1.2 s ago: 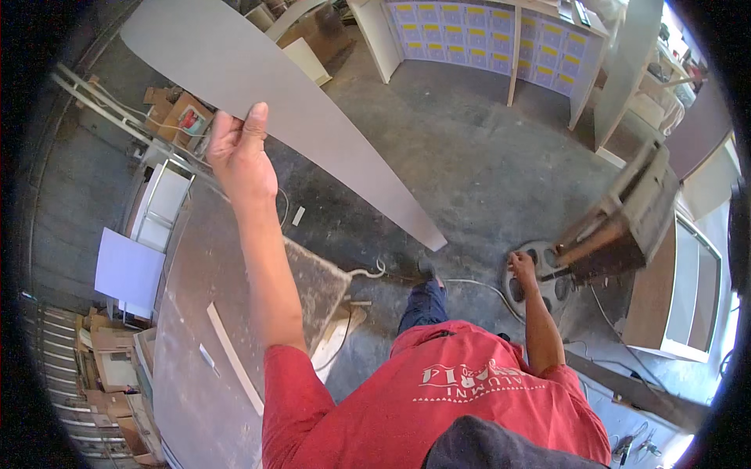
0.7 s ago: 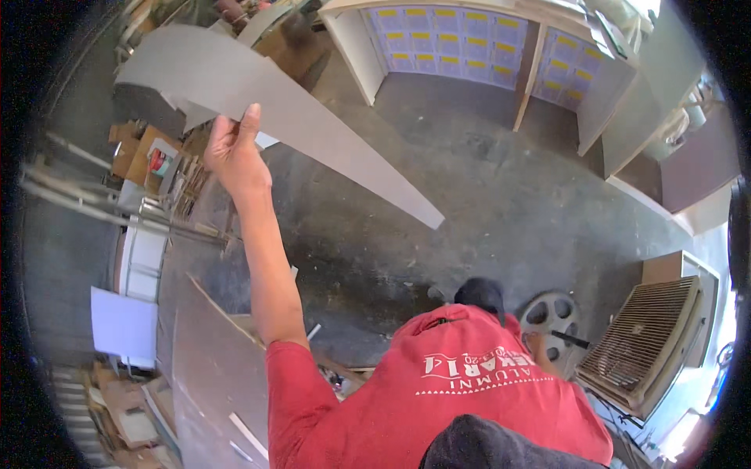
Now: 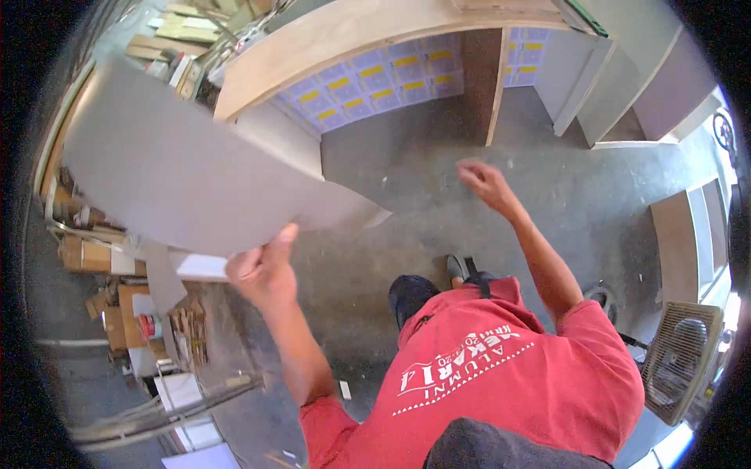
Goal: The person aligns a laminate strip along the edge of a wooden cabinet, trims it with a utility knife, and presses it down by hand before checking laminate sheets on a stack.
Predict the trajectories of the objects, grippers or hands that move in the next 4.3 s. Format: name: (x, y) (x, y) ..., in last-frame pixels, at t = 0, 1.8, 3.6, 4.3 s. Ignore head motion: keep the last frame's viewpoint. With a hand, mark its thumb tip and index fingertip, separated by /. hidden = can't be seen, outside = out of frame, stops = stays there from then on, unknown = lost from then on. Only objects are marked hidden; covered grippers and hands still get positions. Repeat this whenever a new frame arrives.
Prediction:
long grey laminate strip: (235, 202) hidden (577, 71) (465, 9)
left hand: (280, 226)/(265, 218) (421, 210)/(423, 211) (489, 2)/(489, 1) (485, 17)/(480, 14)

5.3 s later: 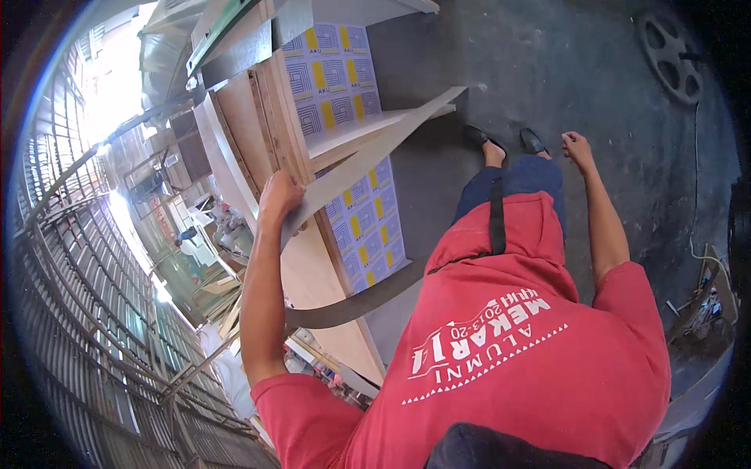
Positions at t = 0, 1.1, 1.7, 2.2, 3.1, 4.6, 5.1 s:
long grey laminate strip: (293, 218) (285, 217) (390, 258) (461, 331) (573, 409) hidden hidden
left hand: (302, 188)/(293, 191) (297, 187)/(288, 189) (373, 238)/(370, 232) (451, 329)/(454, 320) (576, 411)/(580, 399) unknown
right hand: (562, 134)/(562, 136) (561, 136)/(561, 138) (559, 133)/(560, 135) (527, 142)/(531, 142) (549, 328)/(548, 325) unknown

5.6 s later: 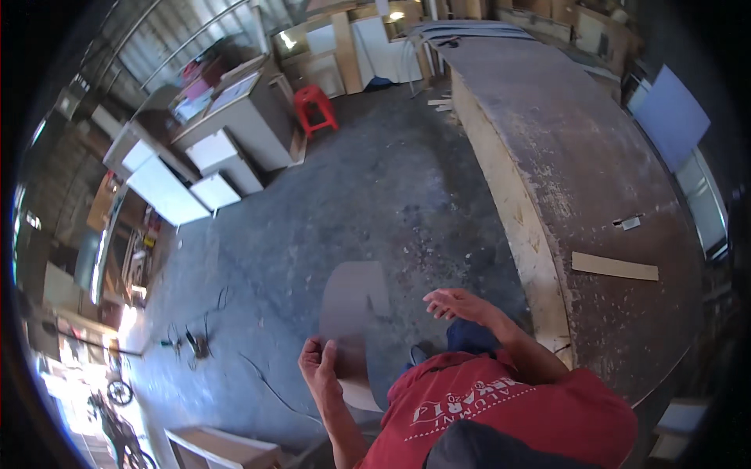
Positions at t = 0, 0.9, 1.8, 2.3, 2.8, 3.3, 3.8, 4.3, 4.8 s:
long grey laminate strip: (350, 346) (377, 87) (431, 16) (438, 14) (467, 30) (461, 30) (461, 30) (461, 30) hidden
long grey laminate strip: hidden (470, 34) (470, 34) (470, 34) (470, 34) (467, 35) (454, 13) (424, 34) (384, 111)
left hand: (333, 342)/(329, 343) (343, 139)/(340, 143) (372, 58)/(373, 62) (390, 31)/(391, 32) (442, 35)/(440, 37) (440, 42)/(443, 41) (437, 9)/(441, 10) (377, 43)/(383, 49) (441, 91)/(442, 101)
right hand: (436, 297)/(427, 303) (417, 68)/(413, 71) outside (483, 2)/(493, 8) (444, 61)/(446, 65) (405, 74)/(407, 80) (397, 67)/(401, 72) (363, 67)/(375, 70) (302, 127)/(308, 132)

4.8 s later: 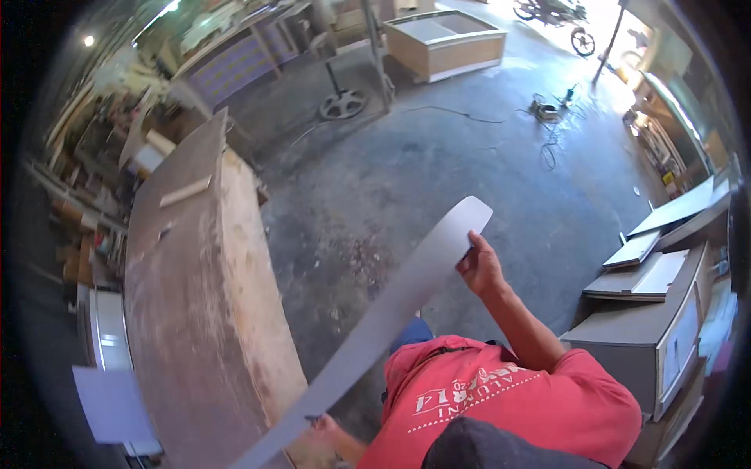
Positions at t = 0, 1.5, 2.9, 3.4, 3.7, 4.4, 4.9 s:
long grey laminate strip: (370, 338) (469, 41) (484, 1) (479, 2) (475, 0) (482, 32) (478, 31)
left hand: (306, 412)/(310, 400) (416, 7)/(408, 9) outside (439, 10)/(435, 12) (448, 9)/(445, 10) (480, 37)/(481, 38) (476, 38)/(477, 39)
right hand: (473, 232)/(460, 232) (537, 74)/(537, 76) (543, 24)/(545, 26) (530, 10)/(532, 12) (534, 10)/(537, 12) (516, 16)/(518, 15) (485, 35)/(483, 35)

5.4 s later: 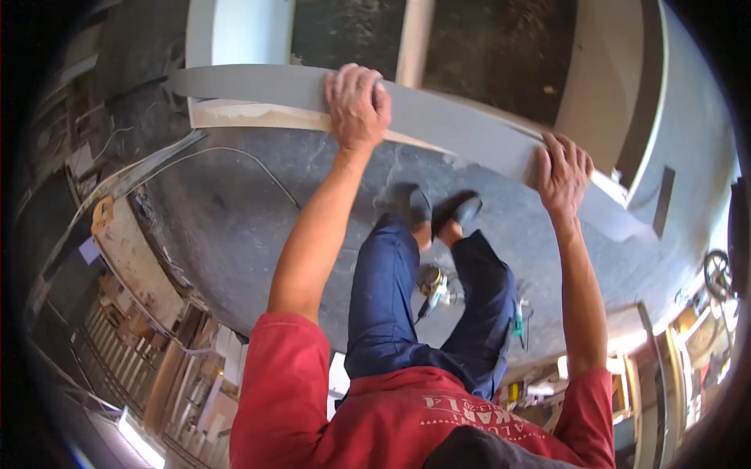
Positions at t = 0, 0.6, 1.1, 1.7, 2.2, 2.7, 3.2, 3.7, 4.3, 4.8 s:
long grey laminate strip: (440, 122) (417, 104) (425, 98) (439, 105) (436, 109) (489, 129) (512, 126) (525, 123) (517, 125) (517, 127)
left hand: (380, 86)/(377, 76) (380, 77)/(377, 70) (392, 94)/(383, 76) (398, 92)/(385, 77) (390, 94)/(381, 84) (381, 91)/(376, 79) (366, 87)/(361, 76) (370, 105)/(365, 78) (373, 118)/(380, 82) (385, 124)/(381, 83)
right hand: (544, 151)/(550, 136) (536, 167)/(557, 141) (566, 180)/(581, 146) (567, 180)/(577, 150) (550, 175)/(566, 145) (547, 170)/(568, 143) (539, 146)/(558, 144) stops

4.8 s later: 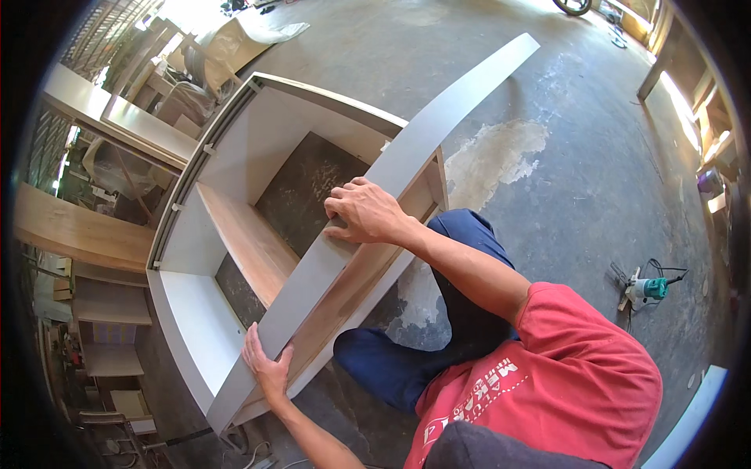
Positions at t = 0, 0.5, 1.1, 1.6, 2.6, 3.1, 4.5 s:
long grey laminate strip: (329, 250) (332, 247) (329, 256) (288, 309) (277, 320) (277, 322) (282, 327)
left hand: (289, 345)/(254, 324) (268, 334)/(255, 325) (262, 317)/(262, 320) (260, 313)/(260, 316) (218, 405)/(215, 415) (216, 407)/(214, 417) (219, 413)/(217, 421)
right hand: (331, 232)/(341, 215) (331, 231)/(339, 214) (340, 225)/(344, 211) (332, 220)/(341, 206) (334, 215)/(343, 204) (339, 208)/(337, 200) (371, 245)/(327, 234)

